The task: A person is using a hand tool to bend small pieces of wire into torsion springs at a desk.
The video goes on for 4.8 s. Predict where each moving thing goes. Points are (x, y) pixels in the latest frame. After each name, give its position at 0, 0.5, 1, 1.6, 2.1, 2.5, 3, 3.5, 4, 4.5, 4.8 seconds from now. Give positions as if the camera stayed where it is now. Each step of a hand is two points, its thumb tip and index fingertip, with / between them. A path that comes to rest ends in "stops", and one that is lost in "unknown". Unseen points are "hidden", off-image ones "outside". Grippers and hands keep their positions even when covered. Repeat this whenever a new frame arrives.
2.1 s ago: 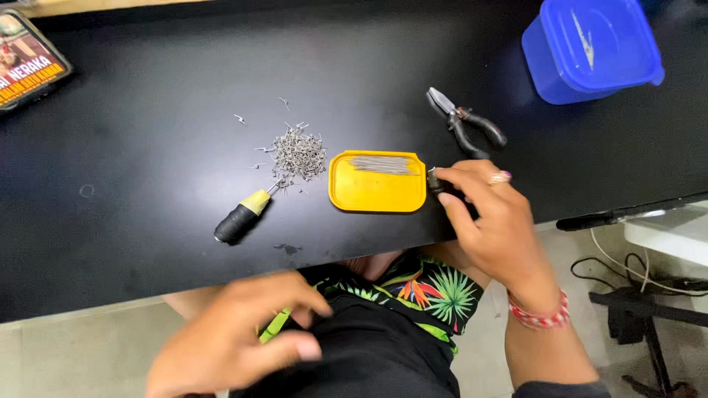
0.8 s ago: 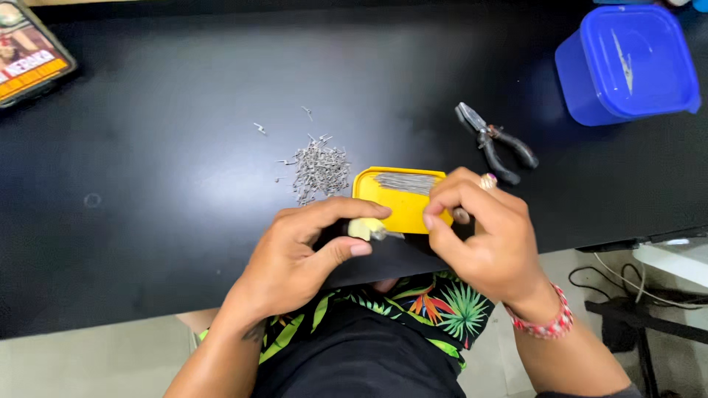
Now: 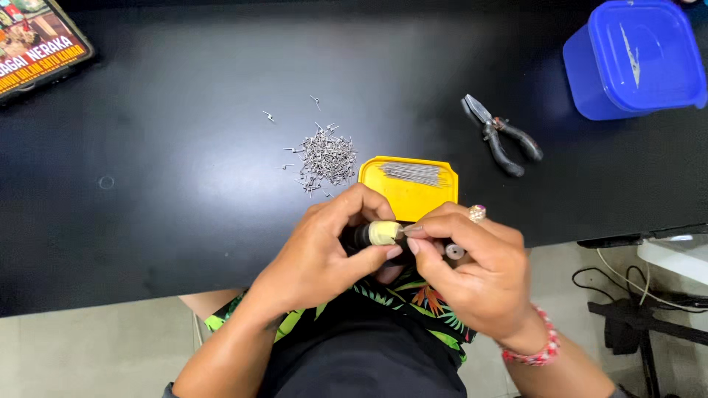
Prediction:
black mandrel tool with yellow tape: (372, 234) (360, 226) (372, 230) (377, 233) (381, 228) (382, 226) (388, 222) (350, 192) (328, 183) (375, 223) (376, 222)
short black winding tool: (456, 252) (431, 217) (425, 221) (420, 221) (422, 221) (422, 219) (424, 215) (500, 180) (444, 182) (457, 250) (451, 240)
left hand: (395, 250)/(389, 229) (376, 231)/(386, 213) (388, 237)/(400, 221) (388, 236)/(392, 222) (392, 240)/(389, 219) (381, 231)/(392, 219) (379, 228)/(399, 209) (377, 203)/(370, 181) (347, 188)/(342, 175) (380, 233)/(403, 214) (380, 233)/(402, 212)
right hand: (408, 241)/(410, 245) (429, 230)/(432, 199) (434, 229)/(423, 218) (427, 234)/(419, 211) (417, 231)/(426, 213) (416, 229)/(426, 211) (420, 222)/(427, 208) (483, 183)/(496, 167) (427, 174)/(429, 176) (429, 230)/(432, 240) (426, 230)/(422, 243)

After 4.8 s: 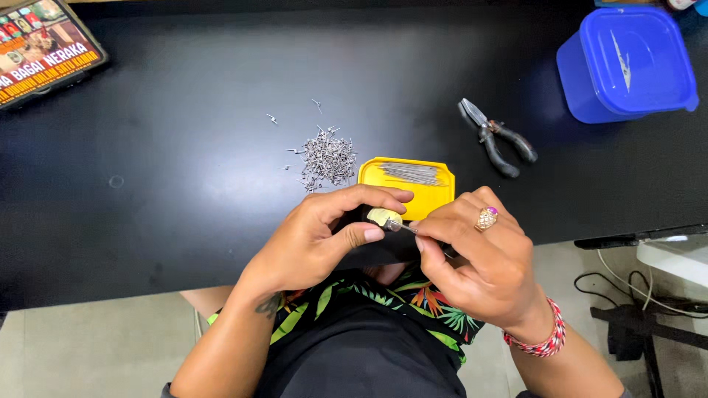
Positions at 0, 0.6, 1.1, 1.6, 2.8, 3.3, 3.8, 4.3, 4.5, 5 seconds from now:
black mandrel tool with yellow tape: (376, 217) (373, 223) (366, 217) (375, 221) (385, 221) (388, 217) (390, 214) (346, 185) (302, 175) (430, 202)
short black winding tool: (448, 235) (440, 220) (434, 209) (418, 219) (417, 216) (421, 213) (422, 210) (484, 180) (488, 194) hidden
short steel wire: (409, 229) (404, 220) (396, 223) (403, 233) (397, 232) (402, 213) (403, 211) hidden hidden hidden
left hand: (379, 228)/(401, 208) (392, 238)/(395, 217) (375, 220)/(387, 204) (393, 229)/(395, 216) (383, 222)/(401, 217) (382, 217)/(403, 213) (384, 215)/(403, 209) (362, 194)/(359, 171) (313, 188)/(281, 192) (412, 204)/(410, 175)
right hand: (424, 226)/(420, 237) (415, 236)/(402, 232) (437, 222)/(436, 209) (416, 224)/(415, 220) (414, 221)/(422, 196) (414, 226)/(428, 200) (415, 219)/(421, 198) (478, 190)/(486, 166) (473, 199)/(479, 183) (395, 228)/(398, 214)

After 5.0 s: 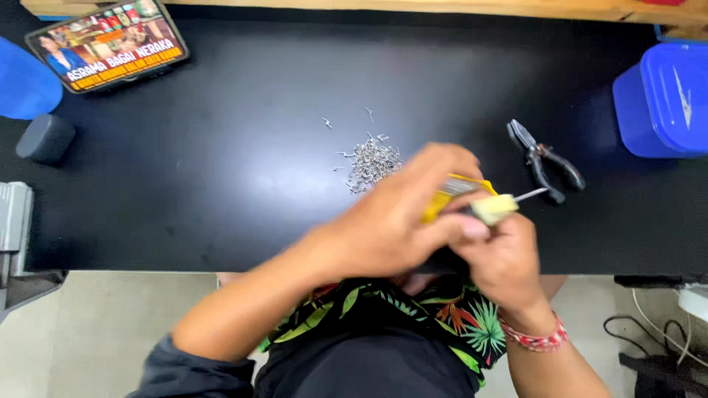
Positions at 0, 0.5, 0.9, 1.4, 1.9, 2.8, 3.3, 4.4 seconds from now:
black mandrel tool with yellow tape: (478, 211) (593, 203) (584, 206) (584, 205) (583, 206) (478, 227) (381, 194) (419, 208)
smartphone in black case: (108, 45) (108, 45) (114, 39) (110, 38) (112, 36) (169, 57) stops
left hand: (466, 209)/(464, 182) (166, 76)/outside (173, 68)/outside (150, 29)/(98, 0) (162, 40)/outside (491, 249)/(504, 203) (400, 201)/(403, 177) (421, 221)/(437, 200)
right hand: (437, 233)/(440, 220) (560, 199)/(563, 196) (552, 200)/(553, 196) (551, 200)/(554, 196) (549, 200)/(552, 197) (467, 228)/(489, 238) (472, 191)/(471, 194) (490, 219)/(494, 224)

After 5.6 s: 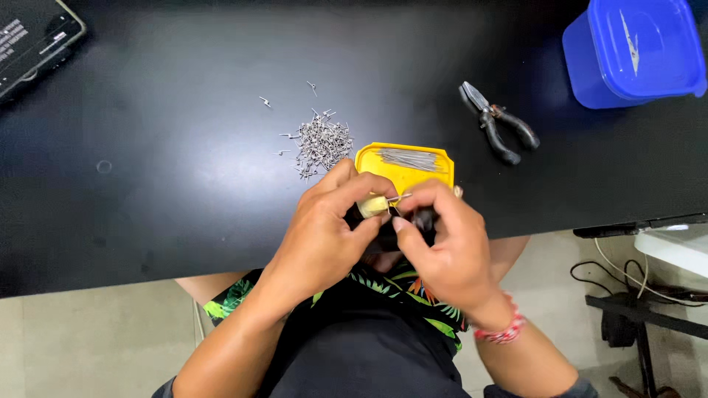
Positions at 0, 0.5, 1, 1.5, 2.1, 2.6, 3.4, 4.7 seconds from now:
black mandrel tool with yellow tape: (364, 210) (373, 212) (375, 212) (378, 209) (390, 208) (367, 194) (332, 178) (352, 208)
short black winding tool: (425, 219) (414, 205) (417, 204) (418, 201) (414, 204) (462, 176) (442, 169) (416, 211)
left hand: (379, 215)/(394, 200) (384, 218)/(396, 204) (379, 223)/(386, 207) (382, 219)/(386, 199) (392, 222)/(409, 194) (387, 203)/(377, 180) (359, 196)/(346, 152) (363, 211)/(377, 194)
right hand: (406, 213)/(407, 211) (420, 208)/(407, 207) (418, 219)/(419, 192) (417, 214)/(426, 194) (432, 192)/(439, 235) (444, 190)/(451, 164) (422, 164)/(424, 168) (402, 219)/(402, 205)

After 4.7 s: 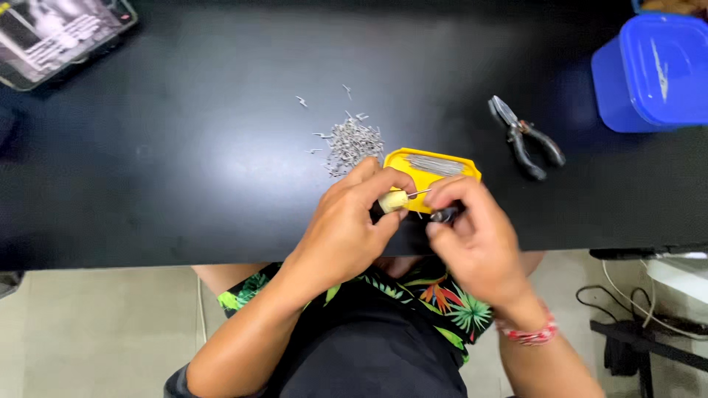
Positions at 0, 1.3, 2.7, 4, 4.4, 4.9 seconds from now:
black mandrel tool with yellow tape: (384, 206) (399, 212) (415, 202) (365, 172) (410, 207) (402, 209)
short black winding tool: (446, 213) (441, 210) (439, 199) (477, 178) (483, 233) (480, 233)
short steel wire: (418, 213) (423, 228) (425, 199) hidden hidden hidden
short steel wire: hidden hidden hidden hidden (444, 221) (438, 207)
left hand: (395, 210)/(410, 194) (405, 222)/(415, 209) (412, 201)/(435, 191) (390, 193)/(379, 150) (414, 217)/(438, 198) (421, 222)/(426, 202)
right hand: (431, 220)/(433, 207) (439, 219)/(449, 203) (460, 183)/(461, 238) (457, 170)/(458, 174) (458, 215)/(464, 223) (442, 221)/(434, 218)

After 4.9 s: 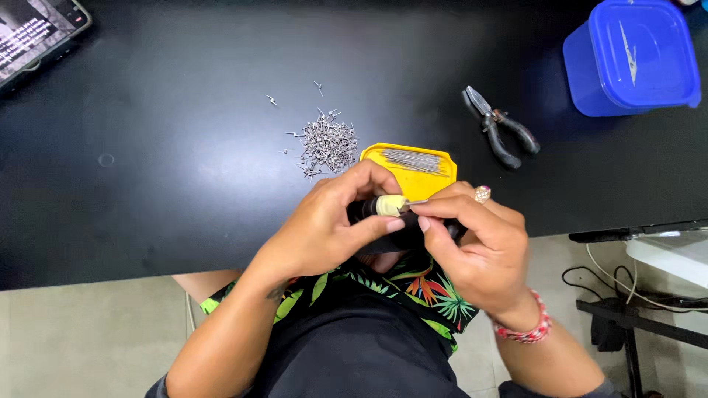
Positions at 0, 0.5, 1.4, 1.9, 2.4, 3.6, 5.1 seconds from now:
black mandrel tool with yellow tape: (376, 208) (367, 203) (382, 206) (389, 202) (386, 197) (302, 149) (371, 209)
short black winding tool: (454, 229) (437, 197) (425, 201) (427, 197) (425, 194) hidden (434, 232)
left hand: (396, 221)/(400, 200) (381, 212)/(392, 196) (390, 212)/(398, 199) (387, 210)/(404, 194) (386, 204)/(396, 185) (316, 161)/(279, 163) (387, 214)/(402, 200)
right hand: (416, 219)/(408, 216) (437, 207)/(438, 187) (426, 213)/(426, 192) (423, 209)/(432, 194) (421, 202)/(430, 180) (425, 165)/(429, 164) (416, 214)/(408, 212)

